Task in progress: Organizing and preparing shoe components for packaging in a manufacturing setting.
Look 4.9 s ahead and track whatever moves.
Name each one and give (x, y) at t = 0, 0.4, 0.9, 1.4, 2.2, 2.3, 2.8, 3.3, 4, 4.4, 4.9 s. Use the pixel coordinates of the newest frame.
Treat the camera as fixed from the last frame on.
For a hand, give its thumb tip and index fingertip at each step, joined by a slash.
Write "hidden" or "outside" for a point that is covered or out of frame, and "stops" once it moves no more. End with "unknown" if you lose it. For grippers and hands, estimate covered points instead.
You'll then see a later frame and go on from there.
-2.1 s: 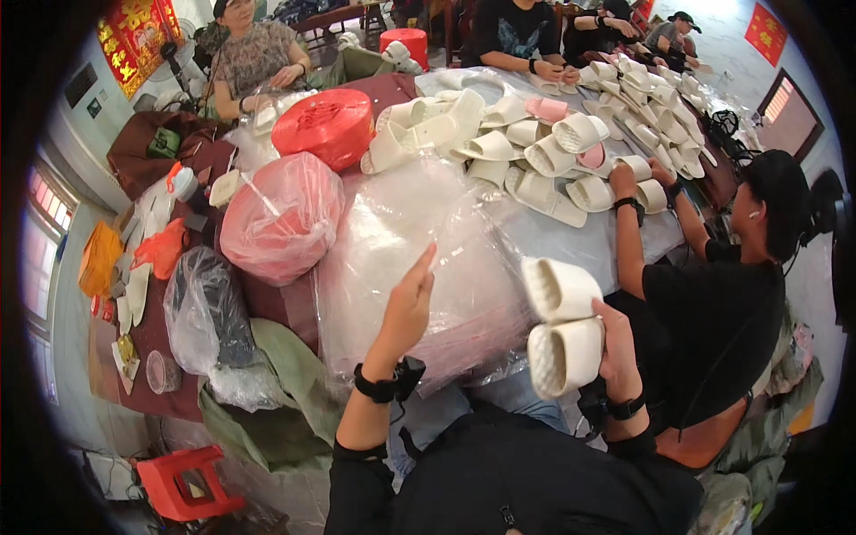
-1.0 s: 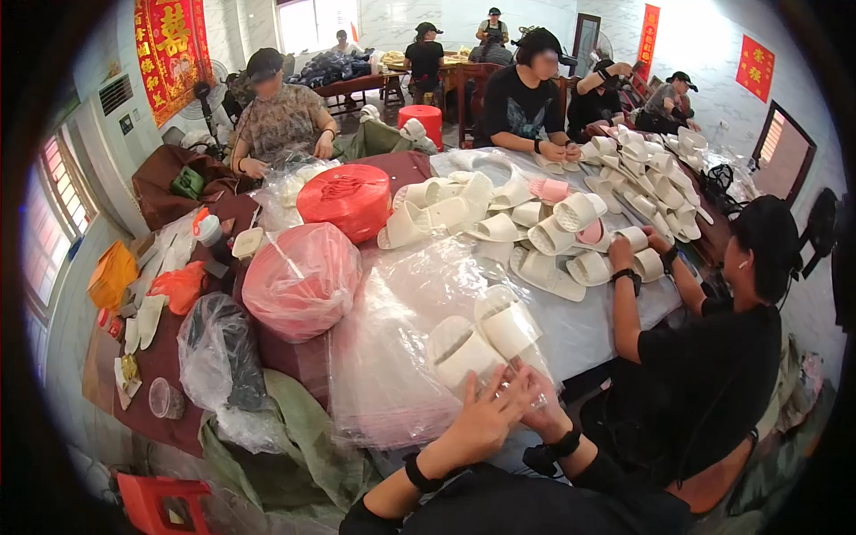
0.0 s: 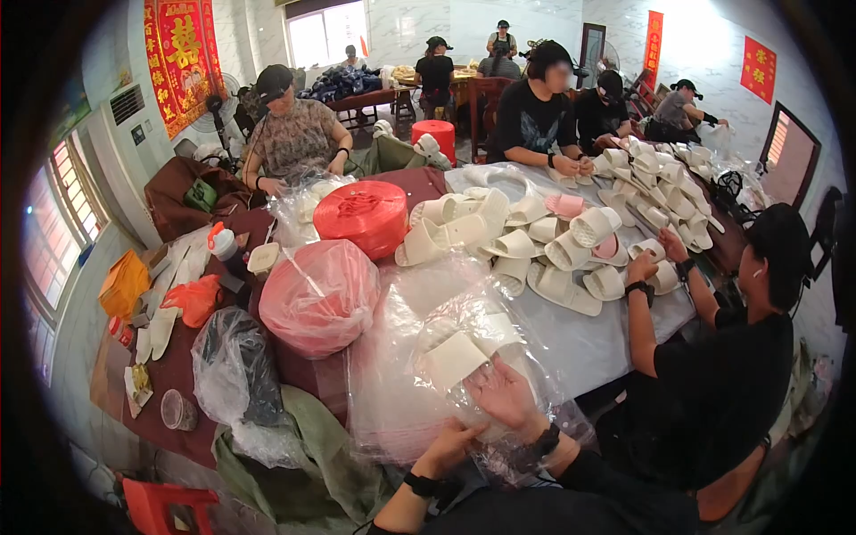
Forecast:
pair of white slippers: (471, 353) (466, 369) (475, 371) (466, 364) (454, 364) (451, 365) (430, 361) (284, 407) (318, 481) (312, 473) hidden
clear plastic bag: (475, 364) (471, 369) (474, 369) (476, 368) (461, 358) (456, 357) (435, 360) (285, 409) (332, 483) (312, 473) hidden
left hand: (483, 427)/(486, 422) (476, 415)/(480, 408) (483, 413)/(489, 409) (471, 401)/(482, 400) (469, 400)/(500, 398) (478, 399)/(510, 399) (477, 411)/(494, 405) (386, 408)/(385, 397) (348, 474)/(348, 466) (265, 446)/(269, 446) (298, 459)/(282, 455)
right hand: (501, 360)/(482, 350) (511, 392)/(505, 373) (519, 405)/(514, 393) (542, 448)/(548, 432) (512, 421)/(506, 398) (503, 429)/(495, 410) (502, 451)/(486, 431) (493, 398)/(488, 374) stops

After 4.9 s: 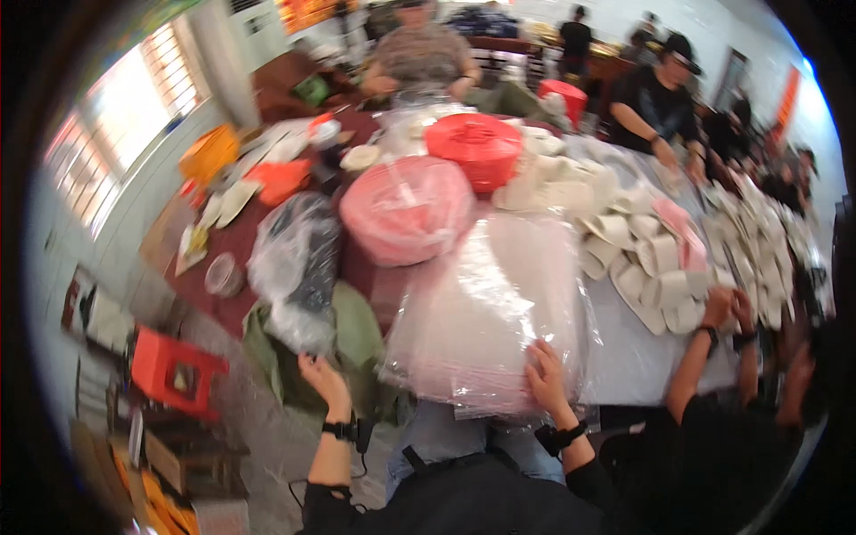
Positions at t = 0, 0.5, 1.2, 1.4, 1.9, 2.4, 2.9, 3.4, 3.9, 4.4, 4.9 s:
pair of white slippers: (661, 263) (661, 263) (661, 263) (661, 263) (676, 295) (655, 305) (618, 320) (608, 322) (609, 323) (620, 356) (547, 358)
left hand: (320, 357)/(305, 349) (495, 367)/(502, 348) (500, 360)/(507, 339) stops
right hand: (533, 367)/(535, 348) (519, 363)/(520, 344) (633, 317)/(647, 308) (653, 321)/(673, 316) (653, 297)/(673, 295) (649, 302)/(644, 303) (624, 301)/(623, 311) (605, 321)/(618, 317) (611, 322)/(609, 323) (635, 345)/(624, 347) (545, 343)/(554, 326)

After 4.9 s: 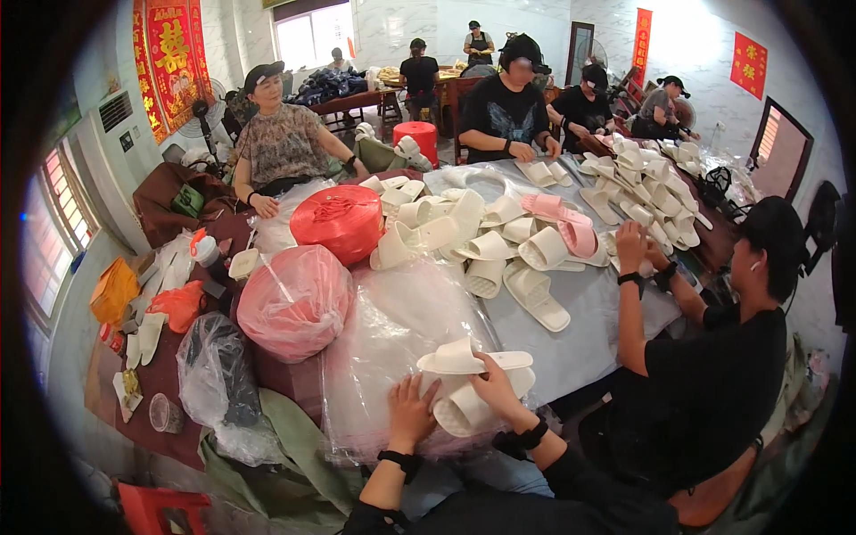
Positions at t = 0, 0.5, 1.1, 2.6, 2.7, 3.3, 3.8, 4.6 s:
pair of white slippers: (477, 385) (486, 390) (484, 385) (481, 441) (478, 428) (487, 377) (464, 361) (447, 372)
clear plastic bag: (405, 354) (405, 354) (405, 354) (415, 356) (416, 354) (441, 360) (446, 359) (447, 369)
left hand: (440, 401)/(435, 382) (444, 400)/(435, 384) (439, 403)/(434, 385) (426, 399)/(428, 374) (438, 398)/(435, 371) (505, 429)/(516, 397) (433, 399)/(410, 383) (436, 401)/(447, 395)
right hand: (469, 373)/(472, 354) (488, 385)/(489, 371) (478, 388)/(473, 381) (502, 423)/(482, 439) (503, 415)/(479, 428) (506, 389)/(480, 381) (486, 367)/(460, 357) (473, 418)/(464, 399)

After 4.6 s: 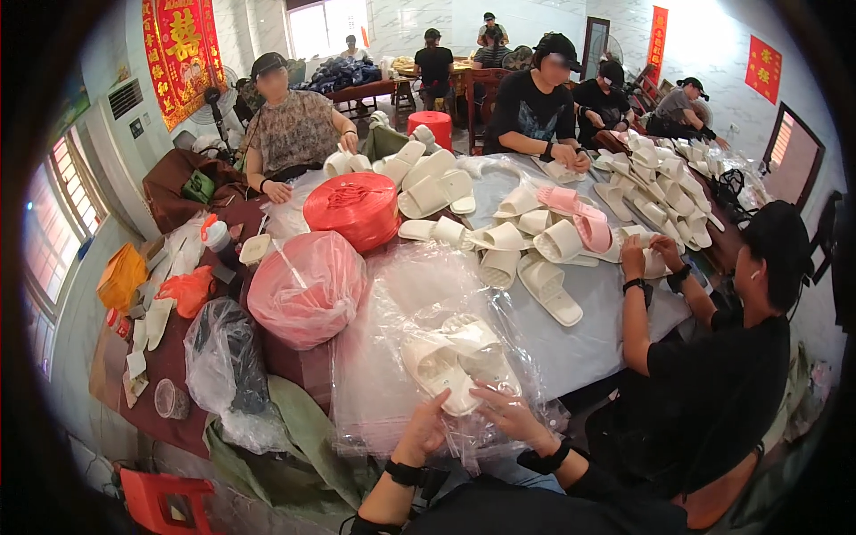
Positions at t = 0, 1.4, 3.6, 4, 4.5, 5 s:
pair of white slippers: (459, 364) (439, 365) (263, 483) (291, 465) (300, 469) hidden
clear plastic bag: (457, 361) (448, 364) (271, 481) (298, 466) (308, 471) hidden
left hand: (447, 392)/(457, 387) (442, 396)/(452, 395) (309, 474)/(297, 474) (329, 462)/(328, 455) (323, 471)/(329, 470) (260, 465)/(269, 458)
right hand: (482, 411)/(474, 391) (512, 401)/(501, 399) (455, 392)/(455, 367) (459, 393)/(459, 367) (458, 390)/(455, 364) (450, 396)/(449, 370)

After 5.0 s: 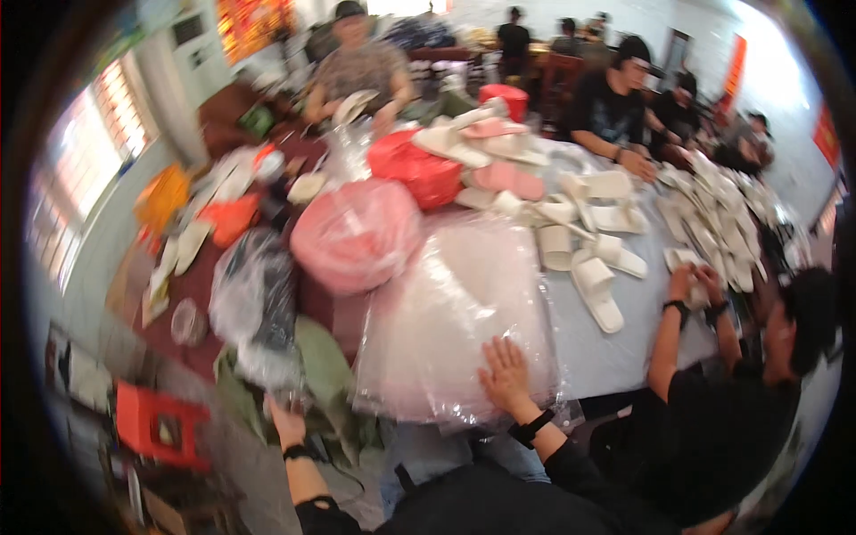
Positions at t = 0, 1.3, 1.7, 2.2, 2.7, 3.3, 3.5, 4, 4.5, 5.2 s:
green woven sack: (301, 395) (294, 391) (293, 391) (269, 418) (301, 412) (298, 401) (308, 398) (293, 401) stops
left hand: (263, 402)/(273, 396) (322, 409)/(328, 409) (323, 415)/(326, 418) (292, 440)/(289, 451) (324, 442)/(318, 451) (339, 426)/(335, 427) (312, 399)/(309, 401) (445, 371)/(447, 350) (451, 373)/(450, 351) unknown
right hand: (475, 371)/(481, 345) (471, 369)/(478, 344) (470, 369)/(478, 343) (470, 371)/(477, 346) (482, 366)/(488, 340) (480, 366)/(486, 340) (478, 369)/(485, 344) (489, 360)/(493, 334) (584, 317)/(598, 297) (572, 329)/(594, 309)

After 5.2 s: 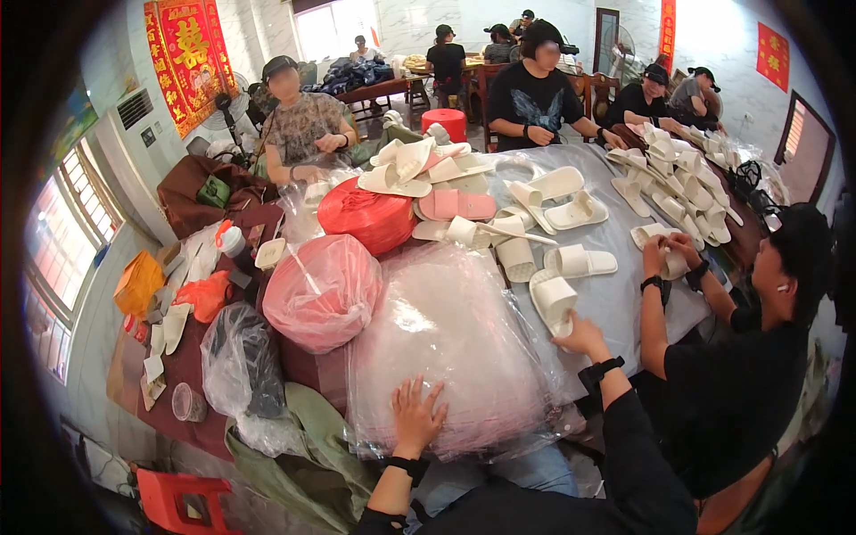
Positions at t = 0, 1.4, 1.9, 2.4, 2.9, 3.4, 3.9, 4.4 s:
pair of white slippers: (554, 302) (478, 329) (460, 345) (451, 354) (479, 341) (481, 342) (495, 438) (479, 463)
right hand: (555, 335)/(573, 310) (538, 384)/(504, 371) (501, 404)/(489, 369) (436, 411)/(451, 376) (467, 394)/(485, 362) (469, 357)/(469, 340) (516, 447)/(501, 437) (489, 477)/(464, 460)

